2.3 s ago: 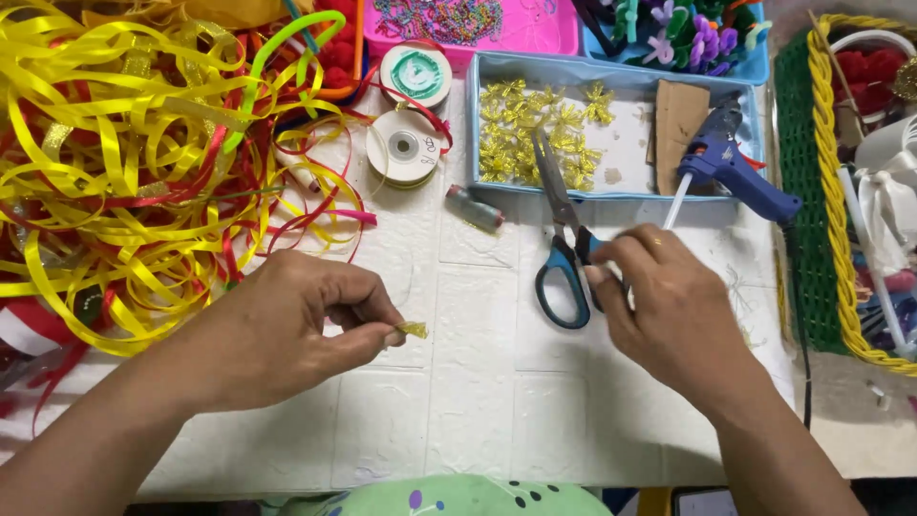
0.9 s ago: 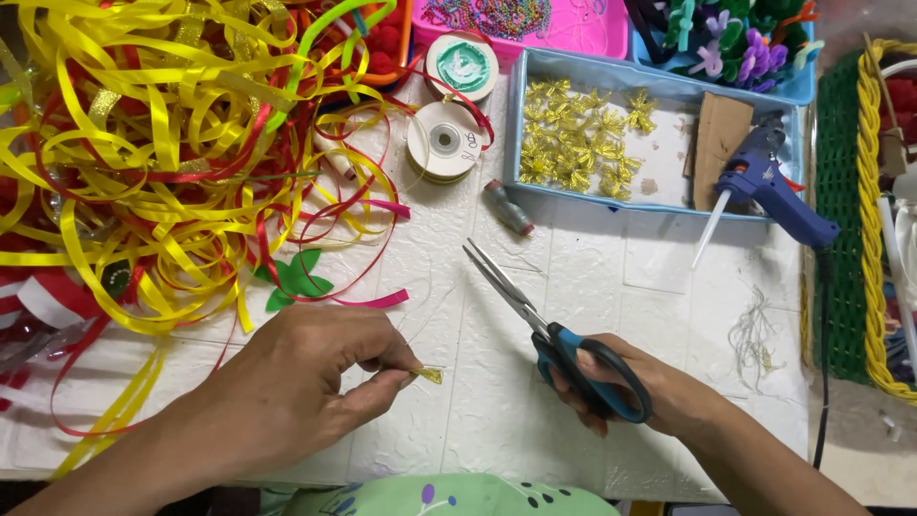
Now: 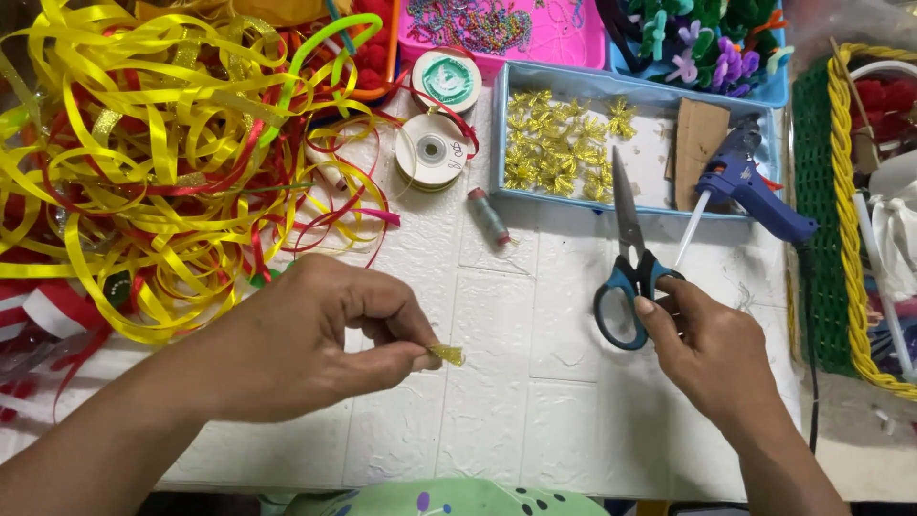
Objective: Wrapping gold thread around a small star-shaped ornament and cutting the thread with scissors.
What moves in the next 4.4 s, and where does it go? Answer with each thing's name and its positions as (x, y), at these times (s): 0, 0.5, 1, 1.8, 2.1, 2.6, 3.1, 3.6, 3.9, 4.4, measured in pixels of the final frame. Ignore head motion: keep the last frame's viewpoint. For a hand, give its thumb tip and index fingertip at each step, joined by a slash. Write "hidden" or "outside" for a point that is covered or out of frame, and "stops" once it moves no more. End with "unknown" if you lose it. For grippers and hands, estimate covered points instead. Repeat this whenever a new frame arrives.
scissors with blue and black handles: (633, 261) (630, 242) stops
small gold ribbon ornament with thread: (447, 354) (499, 257) (549, 181) (502, 131) (478, 121) (448, 66) (554, 175) (564, 232) (583, 284) (557, 136)
left hand: (424, 358)/(439, 364) (485, 273)/(487, 277) (536, 199)/(525, 214) (499, 150)/(488, 162) (473, 141)/(467, 144) (448, 89)/(444, 93) (554, 181)/(545, 189) (558, 241)/(549, 252) (562, 289)/(567, 291) (537, 163)/(549, 169)
right hand: (645, 304)/(653, 290) (650, 275)/(649, 257) (523, 212)/(505, 132) (555, 142)/(525, 148) (615, 126)/(624, 158) (653, 122)/(647, 156) (663, 128)/(651, 159) (618, 234)/(612, 249) (540, 167)/(549, 182) (572, 139)/(572, 154)

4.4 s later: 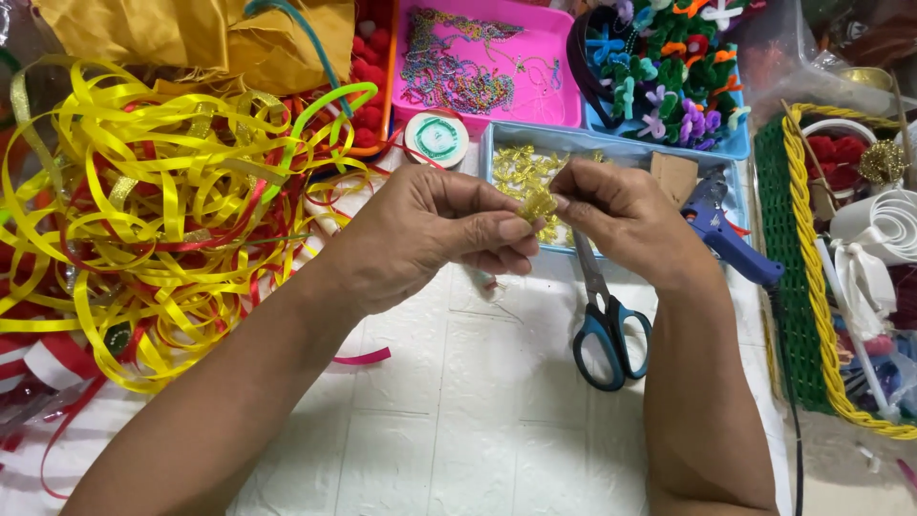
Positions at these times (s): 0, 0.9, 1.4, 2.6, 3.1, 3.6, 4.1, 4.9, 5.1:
small gold ribbon ornament with thread: (536, 205) (546, 242) (551, 260) (527, 188) (518, 186) (514, 184) (499, 178) (507, 196) (512, 201)
left hand: (519, 230)/(530, 232) (490, 225)/(478, 232) (533, 270)/(541, 264) (512, 202)/(518, 200) (507, 198)/(515, 201) (506, 193)/(508, 200) (493, 174)/(495, 186) (500, 197)/(500, 200) (536, 274)/(516, 281)
right hand: (553, 199)/(553, 212) (539, 282)/(535, 290) (548, 230)/(549, 242) (523, 233)/(512, 191) (517, 231)/(540, 245) (520, 224)/(546, 238) (511, 228)/(498, 216) (506, 269)/(520, 269) (526, 272)/(541, 274)

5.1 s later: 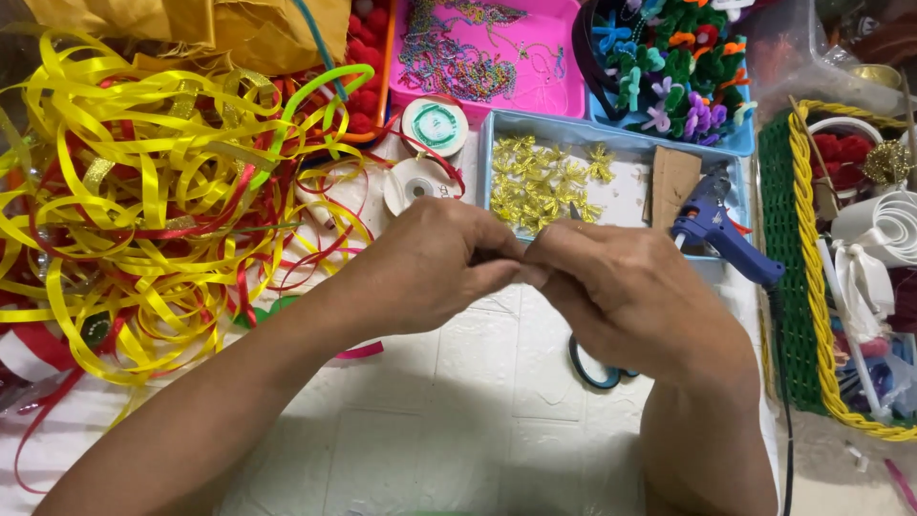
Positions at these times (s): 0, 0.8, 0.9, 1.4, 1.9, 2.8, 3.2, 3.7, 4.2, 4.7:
small gold ribbon ornament with thread: (514, 199) (539, 223) (538, 221) (536, 205) (527, 187) (522, 198) (509, 209) (517, 213) (511, 223) (529, 235)
left hand: (537, 275)/(515, 281) (538, 248)/(523, 207) (533, 240)/(514, 200) (526, 227)/(549, 181) (511, 199)/(518, 187) (518, 184)/(529, 206) (514, 189)/(514, 203) (519, 211)/(506, 211) (516, 201)/(517, 206) (526, 256)/(523, 246)
right hand: (527, 275)/(543, 277) (538, 233)/(553, 247) (551, 232)/(547, 238) (528, 233)/(513, 232) (554, 210)/(528, 169) (522, 204)/(519, 207) (511, 216)/(527, 235) (516, 221)/(547, 238) (525, 225)/(543, 243) (536, 251)/(546, 255)

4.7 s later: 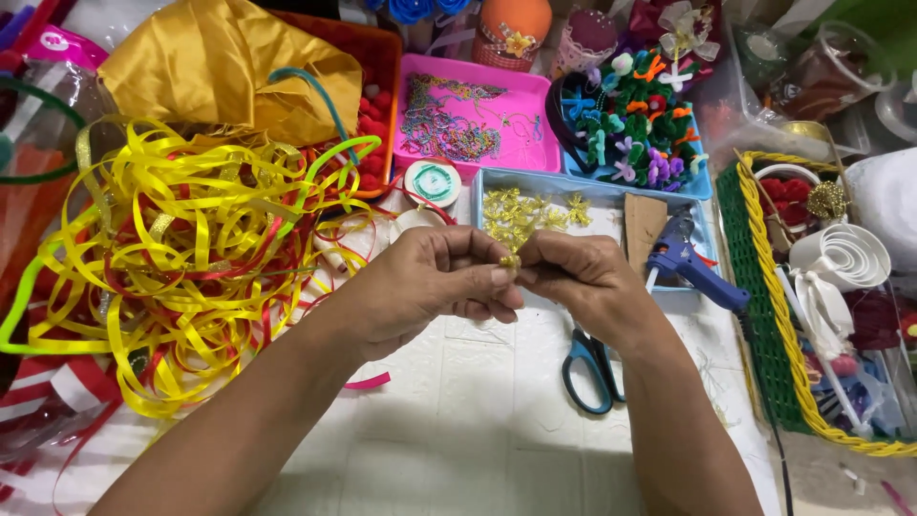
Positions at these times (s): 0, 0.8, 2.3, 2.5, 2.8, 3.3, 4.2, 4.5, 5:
small gold ribbon ornament with thread: (510, 262) (460, 309) (459, 351) (455, 344) (455, 342) (445, 328) (470, 352) (464, 344) (428, 303)
left hand: (507, 277)/(506, 271) (457, 317)/(464, 317) (455, 357)/(458, 349) (450, 350)/(451, 343) (452, 351)/(455, 346) (446, 338)/(447, 329) (459, 351)/(466, 345) (450, 341)/(459, 336) (428, 316)/(426, 301)
right hand: (519, 277)/(527, 280) (479, 322)/(477, 334) (494, 304)/(487, 312) (499, 301)/(492, 290) (473, 325)/(462, 324) (495, 301)/(489, 291) (483, 331)/(477, 336) (476, 325)/(473, 336) (491, 311)/(485, 309)

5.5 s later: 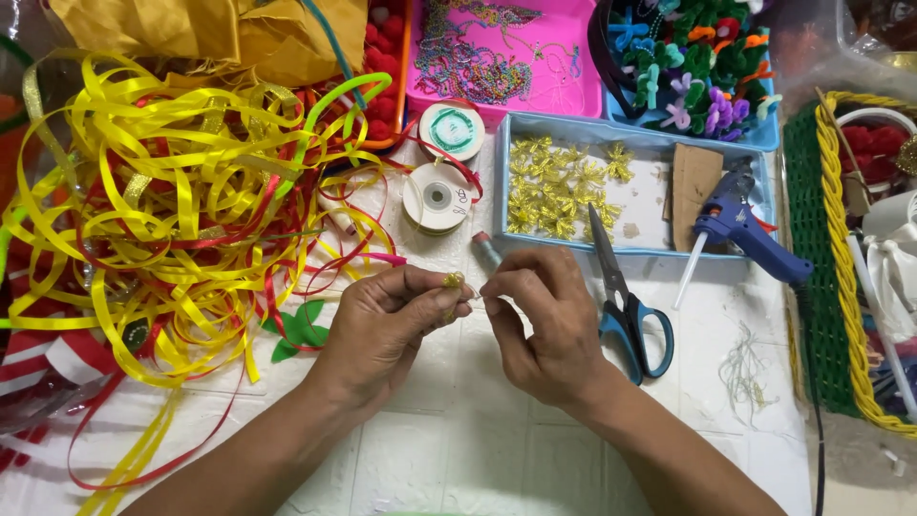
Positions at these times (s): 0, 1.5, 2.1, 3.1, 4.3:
small gold ribbon ornament with thread: (454, 282) (479, 301) (470, 288) (478, 306) (462, 291)
left hand: (462, 296)/(461, 280) (471, 299)/(482, 288) (471, 301)/(475, 289) (474, 302)/(491, 301) (468, 301)/(471, 295)

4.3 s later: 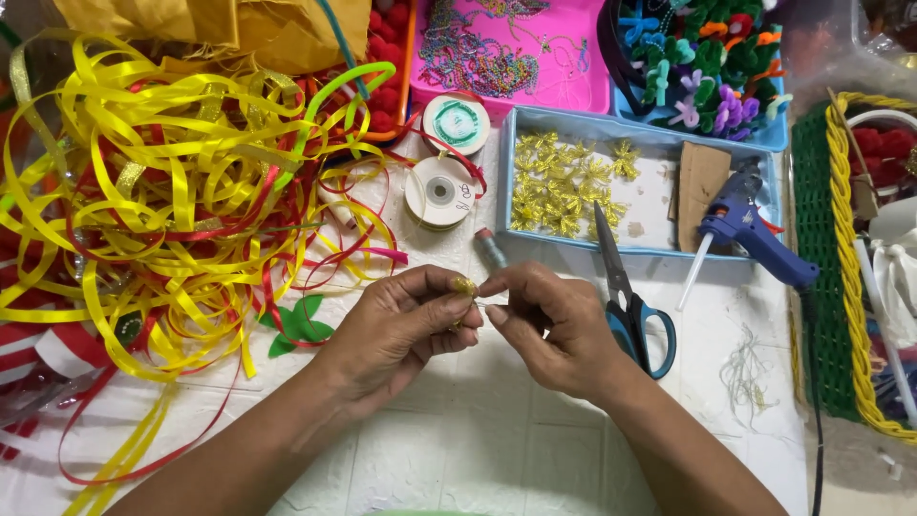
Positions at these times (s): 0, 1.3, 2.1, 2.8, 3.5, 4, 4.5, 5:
small gold ribbon ornament with thread: (463, 290) (472, 303) (479, 308) (484, 297) (481, 325) (466, 302) (460, 302) (461, 314)
left hand: (469, 300)/(473, 293) (476, 312)/(485, 308) (483, 321)/(488, 307) (484, 320)/(495, 291) (487, 330)/(493, 321) (475, 310)/(483, 310) (471, 315)/(480, 314) (469, 326)/(479, 320)
right hand: (494, 304)/(482, 292) (508, 302)/(497, 324) (504, 297)/(498, 318) (512, 288)/(505, 306) (509, 297)/(504, 320) (515, 283)/(505, 294) (496, 316)/(482, 294) (508, 301)/(495, 307)

